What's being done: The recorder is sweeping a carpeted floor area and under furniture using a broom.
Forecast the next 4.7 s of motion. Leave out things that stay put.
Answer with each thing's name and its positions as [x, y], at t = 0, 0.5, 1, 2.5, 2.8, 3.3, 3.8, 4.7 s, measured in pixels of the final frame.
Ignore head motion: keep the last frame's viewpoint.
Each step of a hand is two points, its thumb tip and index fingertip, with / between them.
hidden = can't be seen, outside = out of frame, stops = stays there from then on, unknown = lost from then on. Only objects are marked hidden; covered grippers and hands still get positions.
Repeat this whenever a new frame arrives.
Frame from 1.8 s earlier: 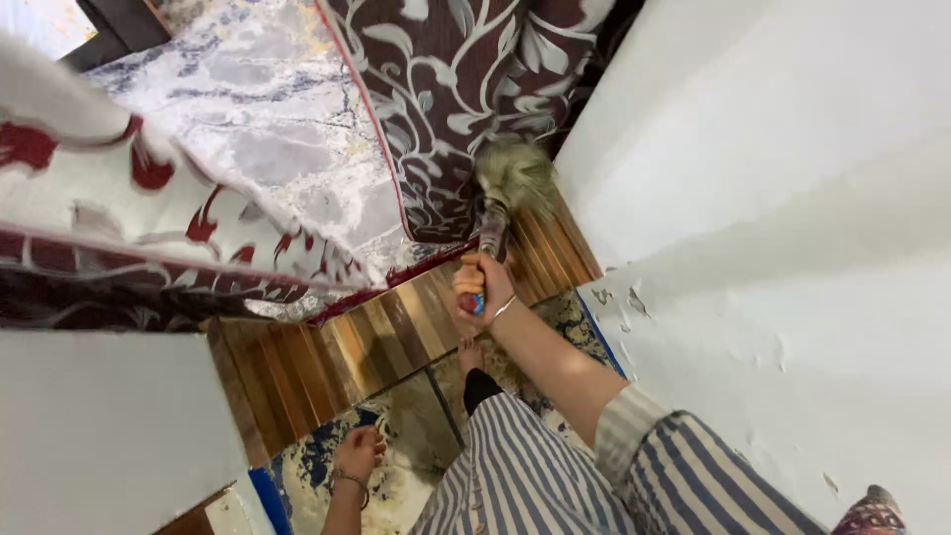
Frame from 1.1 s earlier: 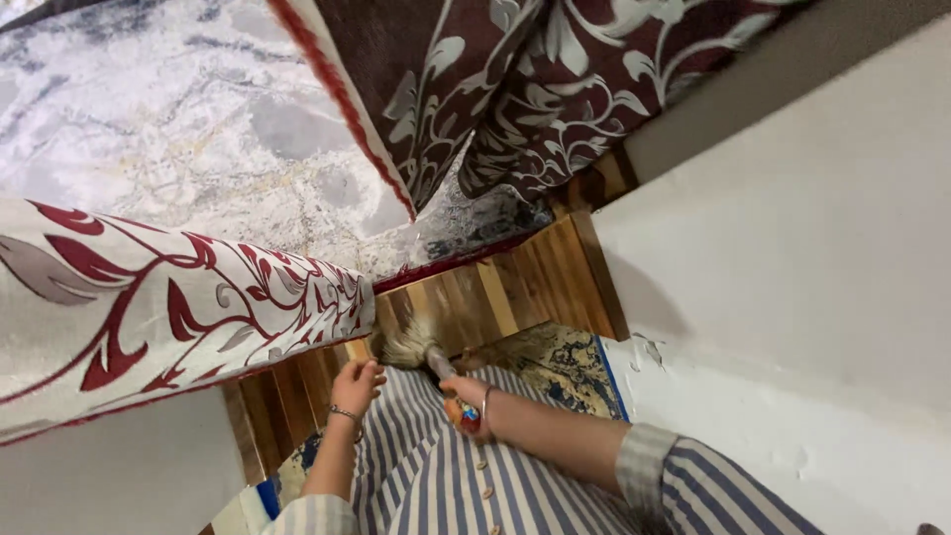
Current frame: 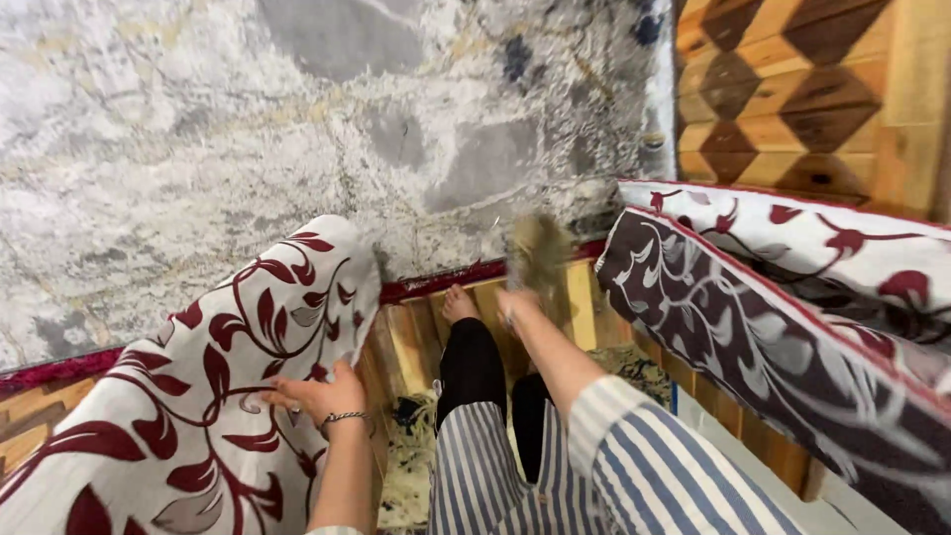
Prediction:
short straw hand broom: [530, 260] [521, 306] [515, 243] [644, 213] outside [545, 33] [494, 258] outside
white curtain with maroon leaves: [223, 386] [239, 358] [196, 371] [383, 151] [368, 210] [312, 256] [294, 357] [289, 382]
left hand: [334, 359]/[268, 379] [371, 305]/[312, 287] [309, 331]/[251, 340] [446, 203]/[419, 192] [434, 236]/[412, 230] [443, 251]/[427, 249] [398, 328]/[365, 374] [425, 330]/[395, 357]
right hand: [498, 288]/[504, 300] [489, 338]/[495, 348] [489, 318]/[497, 325] [617, 218]/[626, 228] [602, 85]/[610, 96] [573, 102]/[581, 129] [559, 241]/[573, 235] [485, 31]/[495, 26]

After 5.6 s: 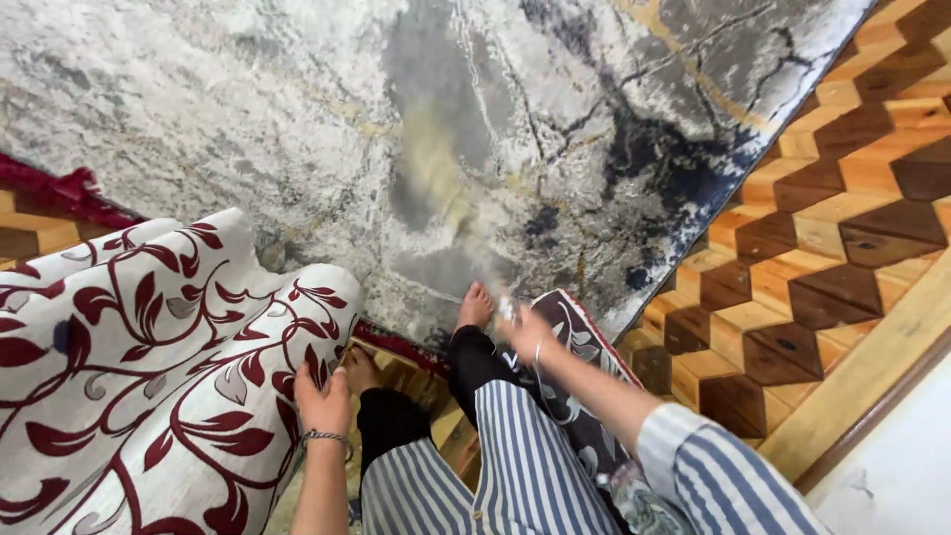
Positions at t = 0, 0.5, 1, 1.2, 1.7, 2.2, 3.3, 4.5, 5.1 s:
short straw hand broom: [458, 211] [563, 89] [328, 266] [352, 69] [283, 173] [298, 295] outside outside outside
white curtain with maroon leaves: [178, 379] [172, 390] [99, 387] [117, 404] [177, 419] [163, 417] [279, 309] [279, 309] hidden
left hand: [338, 367]/[304, 359] [333, 429]/[293, 419] [218, 296]/[190, 280] [210, 329]/[182, 327] [221, 307]/[210, 307] [102, 309]/[93, 334] [80, 251]/[99, 267] outside outside
right hand: [500, 319]/[516, 316] [514, 191]/[544, 166] [391, 288]/[395, 278] [370, 179]/[391, 148] [344, 210]/[349, 193] [338, 261]/[343, 253] [36, 116]/[24, 83] outside outside

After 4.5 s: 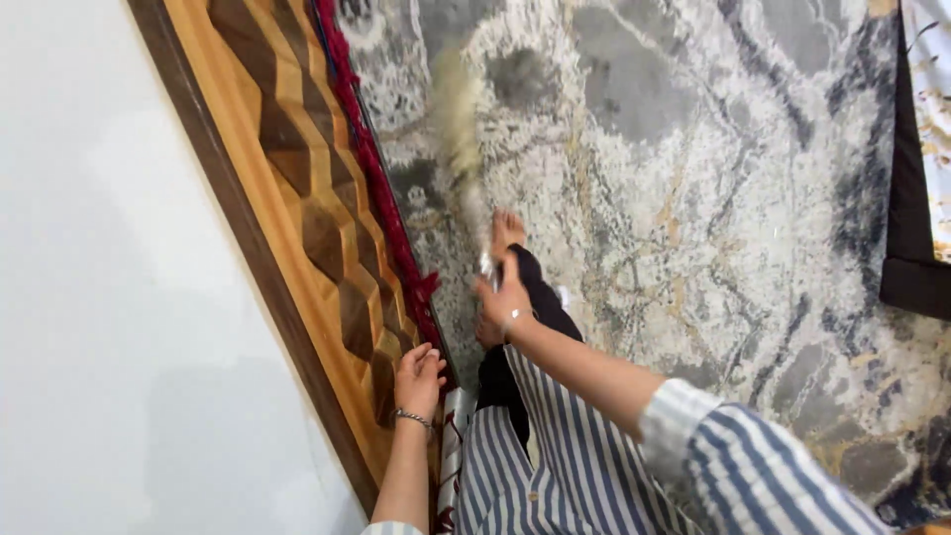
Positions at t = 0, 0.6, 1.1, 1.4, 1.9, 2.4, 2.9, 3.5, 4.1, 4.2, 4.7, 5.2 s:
short straw hand broom: [468, 175] [397, 172] [472, 2] [470, 14] outside outside outside outside outside outside outside outside
left hand: [435, 353]/[431, 347] [416, 262]/[413, 258] [412, 201]/[411, 200] [398, 133]/[396, 135] [346, 37]/[351, 46] outside outside outside outside outside outside outside
right hand: [482, 272]/[503, 241] [460, 252]/[463, 232] [472, 124]/[501, 102] [489, 81]/[482, 93] [446, 35]/[451, 28] outside outside outside outside outside outside outside

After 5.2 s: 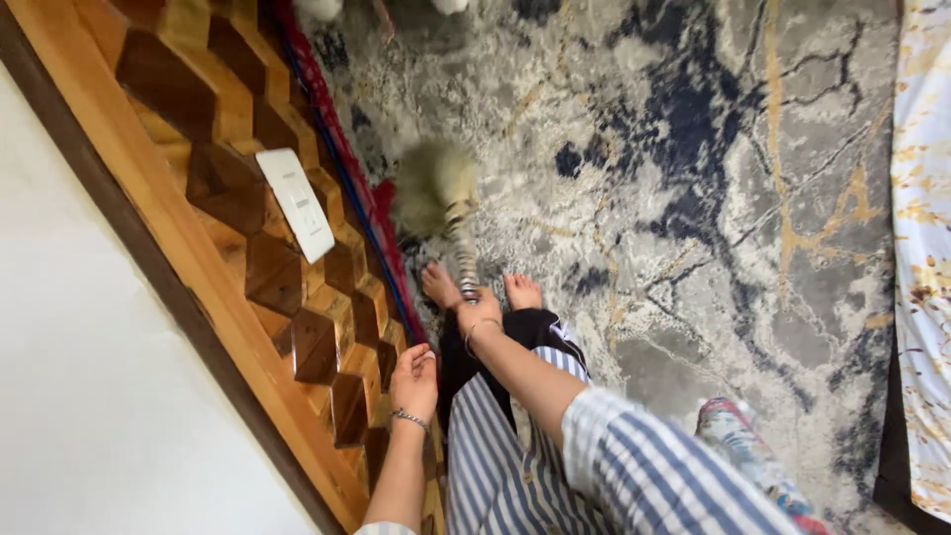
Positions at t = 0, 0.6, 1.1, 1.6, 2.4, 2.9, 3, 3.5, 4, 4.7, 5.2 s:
short straw hand broom: [456, 214] [554, 103] [559, 151] [424, 234] [387, 220] [519, 52] [401, 162] [721, 59] outside outside outside
white curtain with maroon leaves: [319, 7] [319, 7] [319, 7] [319, 7] [319, 7] [319, 7] [319, 7] outside outside outside outside
small thin stick: hidden hidden [373, 201] [377, 213] [389, 241] [426, 74] outside hidden hidden hidden hidden
left hand: [430, 354]/[427, 347] [379, 235]/[379, 234] [393, 212]/[387, 206] [388, 223]/[388, 215] [398, 244]/[396, 231] [428, 82]/[428, 61] [448, 4]/outside outside outside [95, 24]/[112, 28] outside/[85, 6]
right hand: [457, 312]/[465, 306] [523, 220]/[532, 220] [548, 232]/[558, 228] [447, 330]/[456, 314] [432, 273]/[438, 255] [487, 188]/[521, 158] [413, 207]/[428, 172] [597, 92]/[637, 98] [427, 68]/[438, 61] [348, 18]/[385, 7] [428, 1]/outside

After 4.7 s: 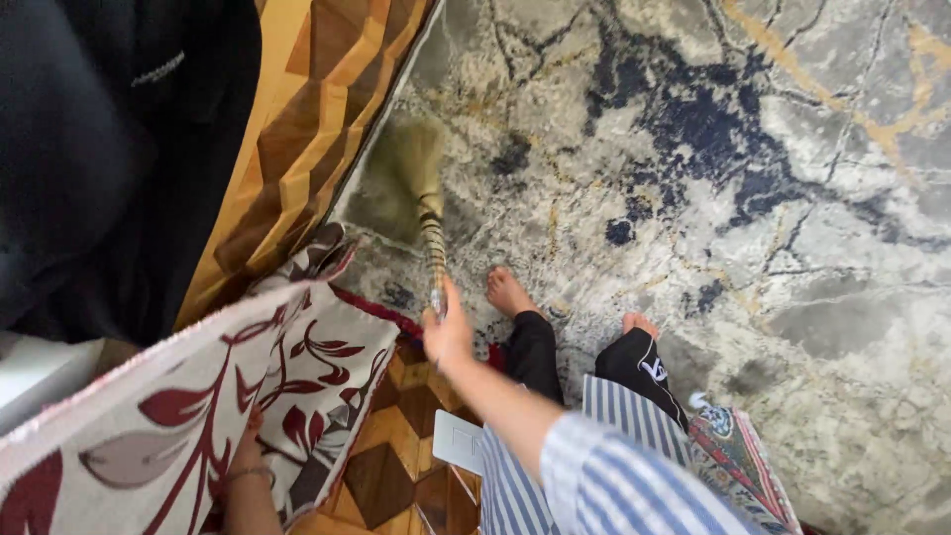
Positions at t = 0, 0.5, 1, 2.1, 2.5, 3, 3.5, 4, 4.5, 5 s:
short straw hand broom: [429, 215] [438, 168] [448, 141] outside outside outside outside outside outside outside
white curtain with maroon leaves: [201, 416] [183, 404] [205, 362] outside stops
small thin stick: hidden hidden hidden [479, 137] outside outside outside outside outside outside
left hand: [274, 402]/[279, 391] [251, 402]/[263, 398] [291, 356]/[307, 350] [486, 153]/[483, 155] outside outside outside outside outside outside
right hand: [423, 319]/[437, 288] [457, 255]/[471, 227] [496, 191]/[508, 177] [531, 48]/[537, 46] [510, 114]/[521, 124] [542, 106]/[557, 118] [661, 11]/[654, 16] [617, 73]/[593, 60] [596, 25]/[586, 20] outside

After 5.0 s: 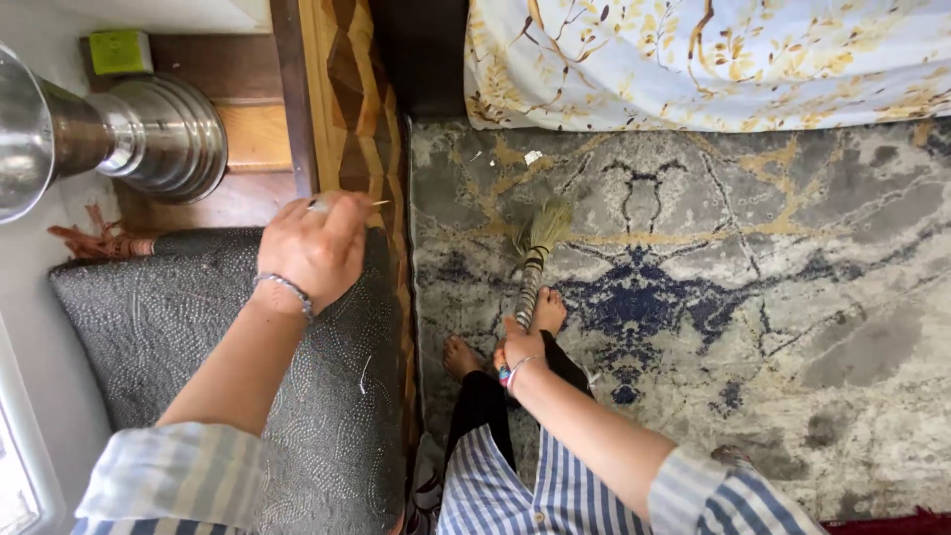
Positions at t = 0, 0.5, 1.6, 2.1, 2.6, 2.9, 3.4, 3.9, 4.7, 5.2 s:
short straw hand broom: [535, 262] [460, 182] [551, 176] [434, 221] [415, 221] [603, 199] [586, 243] [599, 233] [712, 288] [604, 285]
small thin stick: [379, 204] [352, 202] [344, 235] [335, 237] [327, 236] [321, 244] [302, 226] [314, 220] hidden hidden
left hand: [356, 221]/[363, 207] [339, 223]/[338, 209] [331, 246]/[333, 236] [324, 243]/[328, 235] [317, 243]/[322, 235] [311, 244]/[319, 239] [296, 228]/[297, 231] [304, 224]/[307, 227] [289, 229]/[289, 218] [547, 283]/[553, 267]
right hand: [505, 315]/[505, 328] [465, 231]/[471, 231] [556, 223]/[563, 217] [457, 281]/[463, 267] [420, 302]/[434, 274] [523, 269]/[560, 255] [506, 314]/[542, 300] [555, 295]/[573, 284] [640, 339]/[666, 331] [608, 359]/[613, 345]

